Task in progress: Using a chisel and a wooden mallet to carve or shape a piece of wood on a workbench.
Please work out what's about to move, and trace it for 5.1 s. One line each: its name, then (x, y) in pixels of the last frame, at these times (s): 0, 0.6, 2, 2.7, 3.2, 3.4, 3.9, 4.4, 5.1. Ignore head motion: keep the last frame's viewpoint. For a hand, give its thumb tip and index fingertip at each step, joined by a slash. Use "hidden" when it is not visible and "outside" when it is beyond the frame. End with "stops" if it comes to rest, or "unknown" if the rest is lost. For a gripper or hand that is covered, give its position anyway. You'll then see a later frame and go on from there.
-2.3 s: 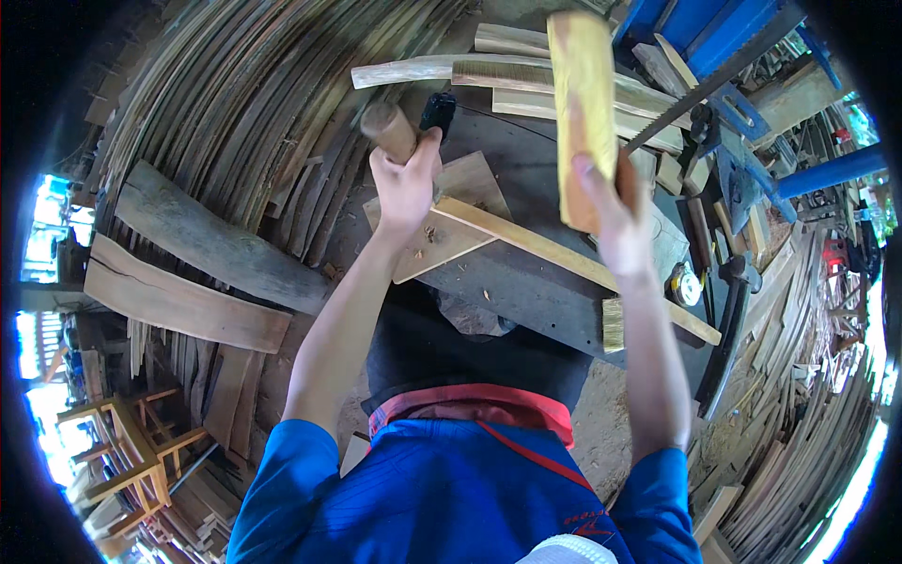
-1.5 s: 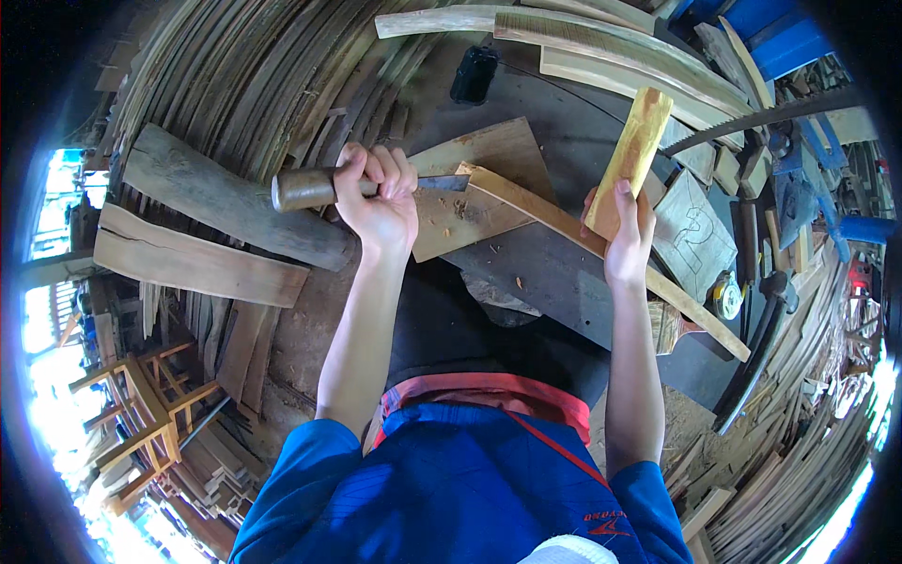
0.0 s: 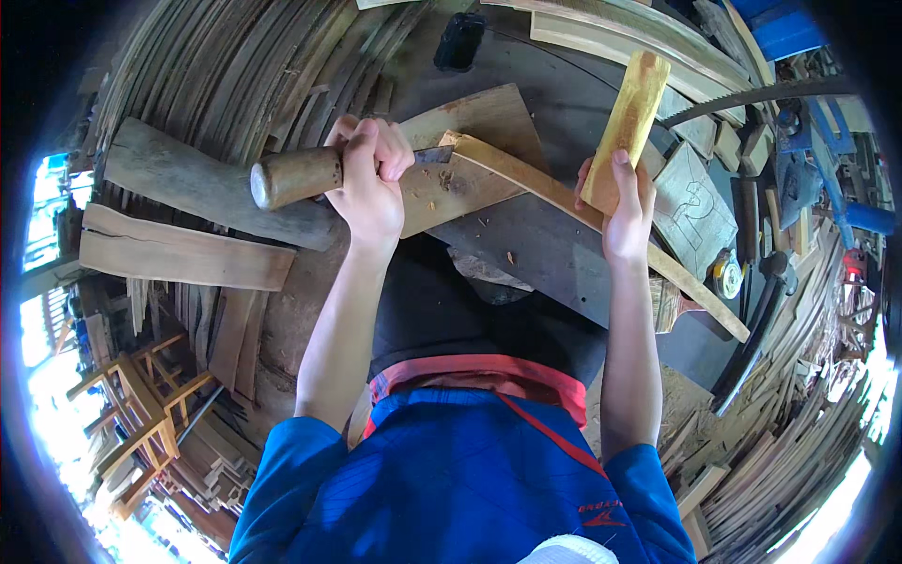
wooden-handled chisel: (352, 166) (370, 166) (400, 175) hidden hidden hidden (349, 139) (310, 173) (344, 135)
yellow wooden block mallet: (626, 133) (627, 131) (626, 132) (428, 286) (299, 222) (460, 133) (646, 145) (619, 168) (602, 179)
long narrow wooden strip with notched end: (603, 224) (602, 222) (621, 229) (732, 365) (732, 365) (732, 365) (642, 214) (609, 227) (602, 236)
left hand: (363, 123)/(368, 161) (393, 118)/(393, 160) (435, 138)/(430, 161) (446, 137)/(438, 132) (387, 141)/(393, 135) (430, 129)/(427, 131) (371, 102)/(359, 130) (316, 132)/(325, 166) (364, 93)/(356, 134)
right hand: (623, 149)/(600, 157) (622, 151)/(600, 153) (614, 157)/(602, 154) (492, 359)/(583, 238) (412, 368)/(526, 244) (502, 263)/(574, 197) (640, 175)/(642, 158) (622, 204)/(617, 186) (605, 216)/(611, 202)

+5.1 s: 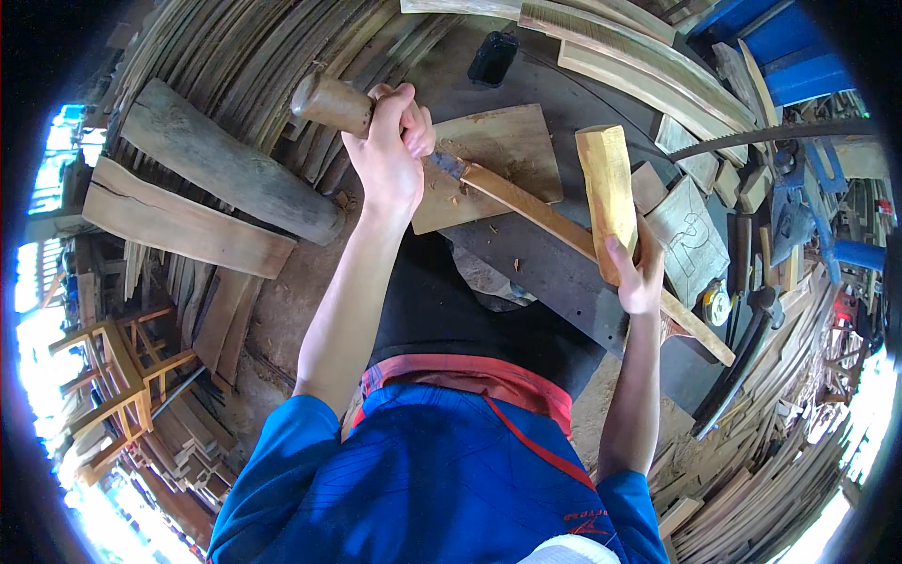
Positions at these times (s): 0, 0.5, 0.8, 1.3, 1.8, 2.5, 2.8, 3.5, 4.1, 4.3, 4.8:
wooden-handled chisel: (382, 125) (428, 105) (440, 103) (438, 98) (451, 99) (439, 106) (432, 110) (366, 155) (386, 121) (446, 97) (391, 110)
yellow wooden block mallet: (609, 202) (606, 200) (607, 201) (612, 196) (491, 45) (701, 34) (631, 129) (625, 161) stops
long narrow wooden strip with notched end: (603, 254) (605, 256) (608, 257) (607, 257) (618, 281) (618, 281) (618, 281) (608, 254) stops
left hand: (406, 90)/(393, 127) (467, 75)/(457, 111) (488, 76)/(476, 115) (483, 76)/(471, 117) (493, 87)/(485, 112) (481, 92)/(473, 123) (474, 90)/(461, 128) (385, 116)/(379, 150) (420, 88)/(406, 121) (489, 83)/(479, 121) (418, 76)/(402, 113)
right hand: (608, 235)/(614, 224) (608, 236)/(613, 225) (607, 237)/(612, 224) (612, 227)/(612, 210) (562, 134)/(597, 82) (687, 93)/(668, 73) (626, 171)/(621, 148) (614, 190)/(608, 176) stops

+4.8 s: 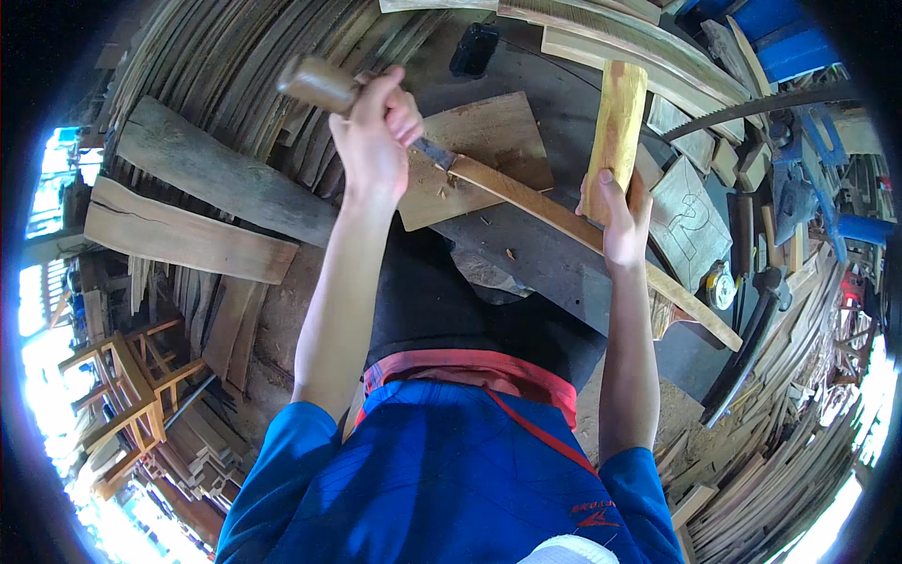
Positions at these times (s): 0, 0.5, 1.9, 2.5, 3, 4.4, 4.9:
wooden-handled chisel: (369, 110) (414, 173) (415, 70) stops
long narrow wooden strip with notched end: (600, 241) (593, 239) (582, 237) (588, 239) stops
left hand: (394, 74)/(381, 112) (440, 179)/(414, 176) (442, 34)/(447, 46) (428, 32)/(444, 26) (422, 31)/(440, 23) (439, 25)/(441, 36) (443, 22)/(446, 33)

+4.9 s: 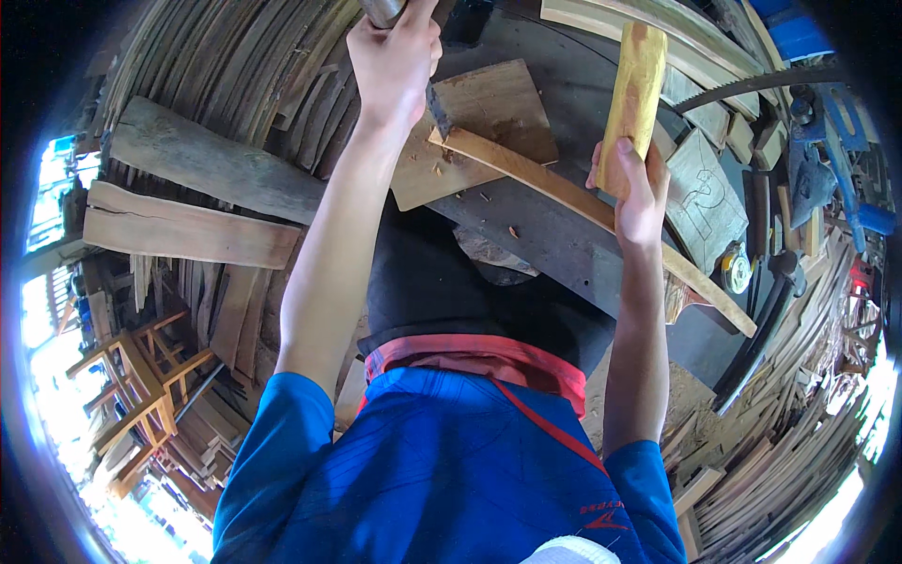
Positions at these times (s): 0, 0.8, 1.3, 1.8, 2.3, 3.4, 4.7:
wooden-handled chisel: (402, 39) (430, 39) (462, 30) (466, 33) (470, 38) (457, 42) (351, 59)
yellow wooden block mallet: (631, 109) (625, 110) (611, 91) outside outside hidden (639, 142)
long narrow wooden strip with notched end: (605, 216) (594, 215) (602, 240) (602, 240) (602, 240) (602, 240) (610, 233)
left hand: outside/(433, 0) (472, 1)/(452, 27) (510, 10)/(486, 34) (507, 23)/(483, 40) (513, 28)/(490, 41) (502, 28)/(477, 50) outside/(364, 51)
right hand: (624, 138)/(614, 128) (615, 143)/(613, 132) (607, 123)/(612, 115) outside outside/(642, 3) unknown

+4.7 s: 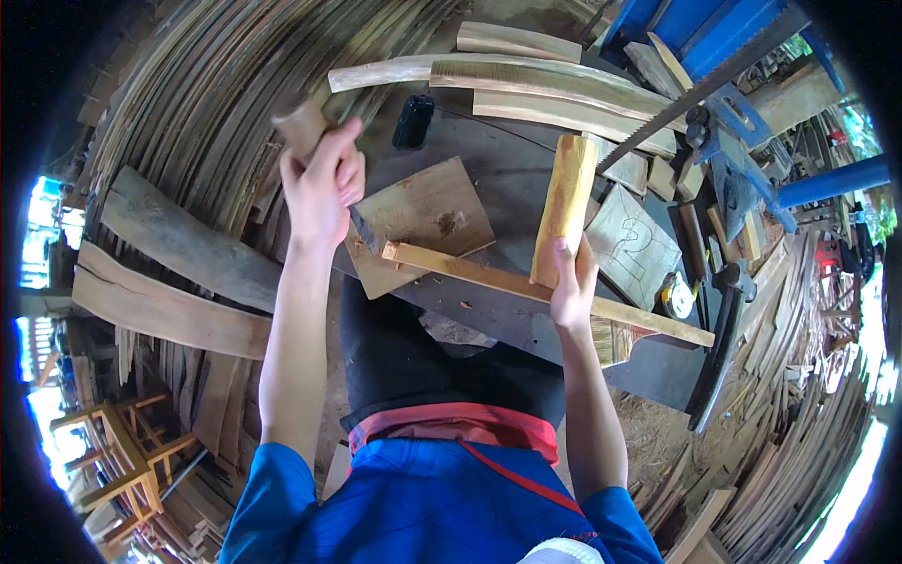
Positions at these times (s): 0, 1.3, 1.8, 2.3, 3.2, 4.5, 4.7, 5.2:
wooden-handled chisel: (324, 172) (292, 268) (302, 259) (302, 267) (314, 316) (320, 316) (337, 309) (324, 277)
yellow wooden block mallet: (564, 210) (591, 269) (587, 266) (580, 266) (580, 267) (574, 235) (572, 227) (571, 220)
left hand: (348, 121)/(333, 165) (280, 233)/(282, 257) (287, 228)/(291, 251) (289, 242)/(293, 262) (314, 321)/(318, 320) (335, 312)/(339, 307) (366, 299)/(361, 298) (342, 259)/(341, 273)
right hand: (560, 238)/(553, 229) (573, 310)/(562, 271) (573, 308)/(560, 271) (566, 308)/(558, 272) (567, 308)/(558, 271) (564, 272)/(562, 242) (568, 261)/(557, 241) (567, 253)/(556, 232)

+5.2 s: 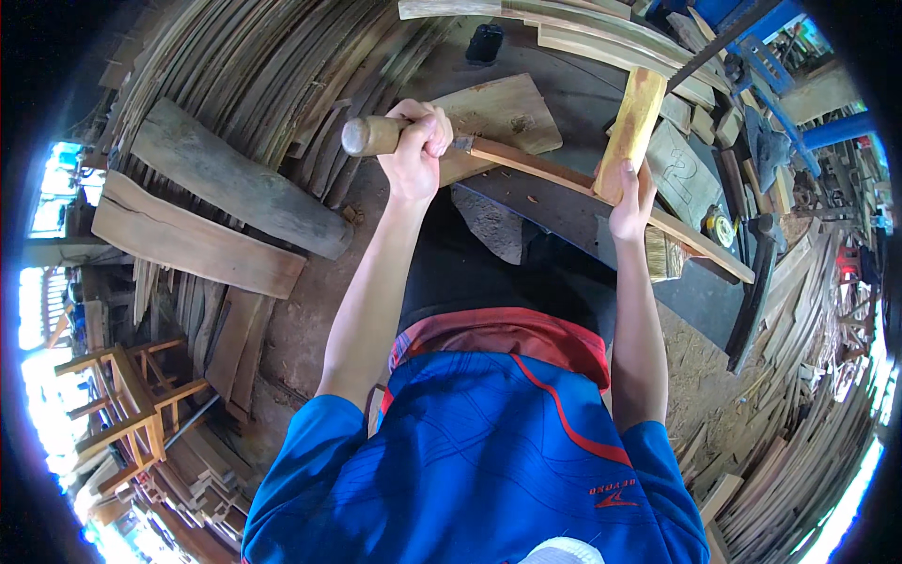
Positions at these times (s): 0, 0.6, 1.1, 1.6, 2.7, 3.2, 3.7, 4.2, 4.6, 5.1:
wooden-handled chisel: (406, 137) (425, 140) (406, 149) (419, 157) (442, 130) (446, 132) (468, 119) (452, 120) (464, 126) (450, 124)
yellow wooden block mallet: (629, 134) (623, 132) (618, 124) (615, 121) (612, 122) (607, 130) (609, 129) (607, 127) (609, 127) (602, 129)
long narrow wooden strip with notched end: (615, 197) (616, 195) (616, 196) (619, 199) (633, 201) (638, 212) (639, 210) (638, 211) stops
left hand: (428, 119)/(424, 135) (467, 137)/(452, 148) (443, 145)/(436, 156) (455, 151)/(447, 159) (482, 132)/(468, 139) (485, 136)/(472, 143) (509, 130)/(491, 133) (493, 125)/(481, 129) (501, 129)/(488, 132) (483, 131)/(477, 128)
right hand: (626, 160)/(614, 147) (622, 156)/(611, 146) (624, 146)/(604, 144) (617, 147)/(606, 142) (612, 160)/(602, 141) (607, 166)/(602, 146) (610, 165)/(605, 144) (605, 164)/(603, 141) (604, 173)/(606, 147) (598, 170)/(593, 149)

